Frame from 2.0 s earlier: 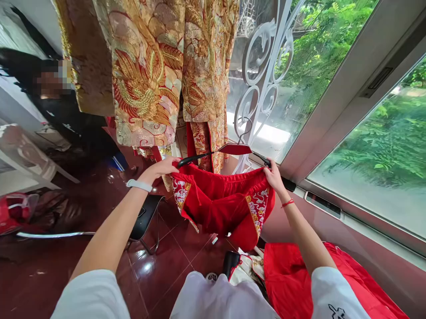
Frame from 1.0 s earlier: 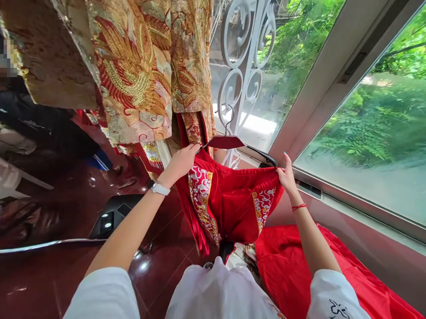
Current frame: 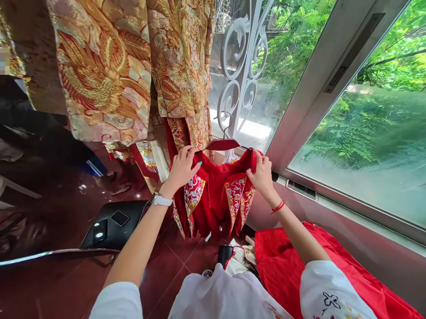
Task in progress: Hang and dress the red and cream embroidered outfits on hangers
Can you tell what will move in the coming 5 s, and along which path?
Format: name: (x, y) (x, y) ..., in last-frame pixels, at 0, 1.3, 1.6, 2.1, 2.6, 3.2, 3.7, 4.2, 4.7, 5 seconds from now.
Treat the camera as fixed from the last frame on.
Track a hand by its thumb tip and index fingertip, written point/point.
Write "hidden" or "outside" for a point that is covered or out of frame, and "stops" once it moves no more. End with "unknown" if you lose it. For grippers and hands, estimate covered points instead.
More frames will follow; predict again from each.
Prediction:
left hand: (198, 162)/(198, 150) (206, 208)/(202, 202) (206, 208)/(203, 204) (213, 211)/(211, 212) (202, 233)/(201, 225) (218, 227)/(223, 224) (215, 229)/(219, 230) (209, 234)/(214, 238) (206, 227)/(210, 235) (206, 227)/(210, 232)
right hand: (251, 169)/(253, 150) (210, 203)/(207, 196) (211, 209)/(210, 205) (216, 214)/(217, 214) (225, 216)/(228, 214) (219, 220)/(221, 223) (218, 223)/(220, 229) (211, 230)/(219, 234) (214, 186)/(218, 194) (212, 189)/(216, 199)

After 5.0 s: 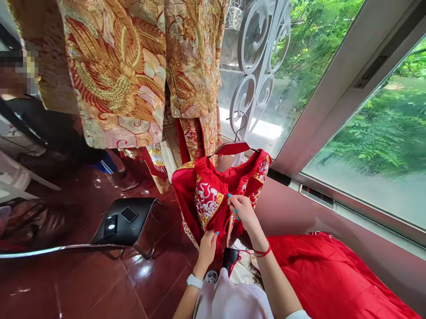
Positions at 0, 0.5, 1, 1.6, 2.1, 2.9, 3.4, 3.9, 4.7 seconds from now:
red embroidered skirt: (220, 197) (221, 200) (228, 201) (223, 199) (226, 198) (222, 201) (224, 201) (228, 196) (224, 197)
left hand: (216, 232)/(220, 237) (207, 169)/(201, 159) (199, 158)/(204, 157) (192, 162)/(196, 160) (196, 159)/(199, 159) (173, 160)/(170, 167) (175, 185)/(176, 185) (195, 161)/(191, 165) (225, 168)/(230, 163)
right hand: (226, 195)/(229, 206) (254, 166)/(262, 164) (288, 149)/(277, 148) (266, 176)/(273, 157) (284, 164)/(277, 150) (260, 157)/(251, 152) (264, 159)/(256, 149) (272, 166)/(267, 154) (260, 182)/(271, 165)

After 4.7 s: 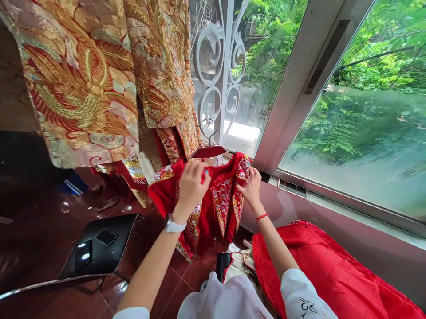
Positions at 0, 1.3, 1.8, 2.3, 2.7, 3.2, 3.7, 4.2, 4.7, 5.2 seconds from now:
left hand: (205, 172)/(209, 166) (186, 161)/(180, 167) (187, 163)/(185, 163) (191, 161)/(195, 165) (190, 172)/(189, 166) (185, 168)/(185, 165) (184, 167)/(184, 168) (177, 162)/(184, 165) (162, 172)/(152, 174) (174, 187)/(171, 178)
right hand: (240, 181)/(249, 164) (232, 154)/(239, 165) (236, 158)/(242, 162) (240, 165)/(244, 154) (250, 161)/(245, 149) (241, 156)/(233, 145) (251, 168)/(248, 148) (248, 164)/(245, 145) (244, 157)/(236, 153) (242, 159)/(235, 150)

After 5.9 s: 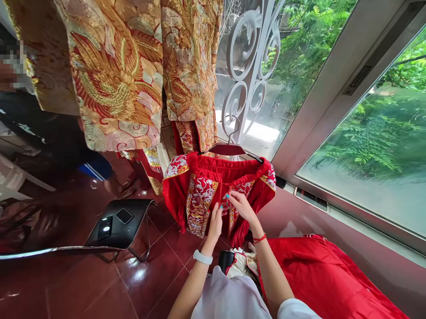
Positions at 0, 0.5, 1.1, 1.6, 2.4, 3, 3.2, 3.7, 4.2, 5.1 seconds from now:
red embroidered skirt: (217, 193) (217, 194) (217, 195) (217, 194) (216, 201) (218, 206) (216, 208) (219, 205) (219, 203) (216, 202)
left hand: (220, 206)/(222, 202) (222, 208)/(222, 208) (226, 217)/(228, 218) (221, 204)/(223, 206) (237, 236)/(234, 255) (228, 260)/(224, 284) (228, 270)/(225, 294) (209, 267)/(212, 279) (203, 280)/(205, 294) (233, 204)/(230, 205)
right hand: (226, 196)/(228, 202) (230, 197)/(224, 194) (225, 188)/(223, 193) (227, 196)/(231, 203) (222, 186)/(222, 195) (215, 178)/(223, 183) (214, 171)/(219, 174) (220, 178)/(228, 180) (219, 176)/(226, 179) (215, 182)/(225, 189)

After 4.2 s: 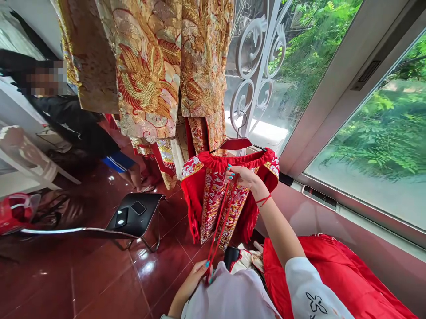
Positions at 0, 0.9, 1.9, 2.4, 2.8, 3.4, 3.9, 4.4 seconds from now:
red embroidered skirt: (225, 193) (222, 191) (227, 193) (226, 188) (226, 191) (226, 182) (224, 185) (222, 188)
left hand: (208, 263)/(210, 277) (237, 192)/(235, 195) (236, 179)/(230, 187) (232, 180)/(227, 190) (237, 177)/(229, 185) (240, 180)/(232, 190) (231, 188)/(228, 198) (229, 190)/(231, 198)
right hand: (226, 168)/(232, 171) (222, 172)/(230, 179) (218, 172)/(222, 176) (264, 158)/(268, 158) (263, 152)/(258, 153) (246, 173)/(237, 169) (235, 181)/(225, 180) (226, 185)/(216, 180)

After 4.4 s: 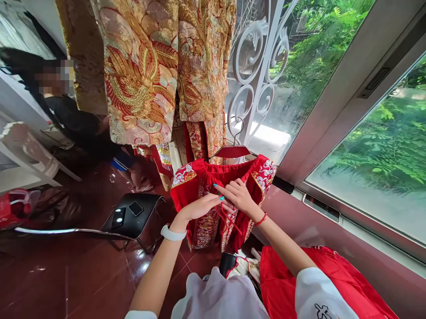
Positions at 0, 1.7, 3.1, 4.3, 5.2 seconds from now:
left hand: (225, 199)/(227, 207) (229, 178)/(236, 180) (114, 198)/(104, 197) (218, 181)/(213, 172) (240, 182)/(234, 189)
right hand: (223, 194)/(213, 187) (236, 190)/(229, 191) (267, 176)/(262, 182) (261, 173)/(255, 179) (251, 199)/(248, 191)

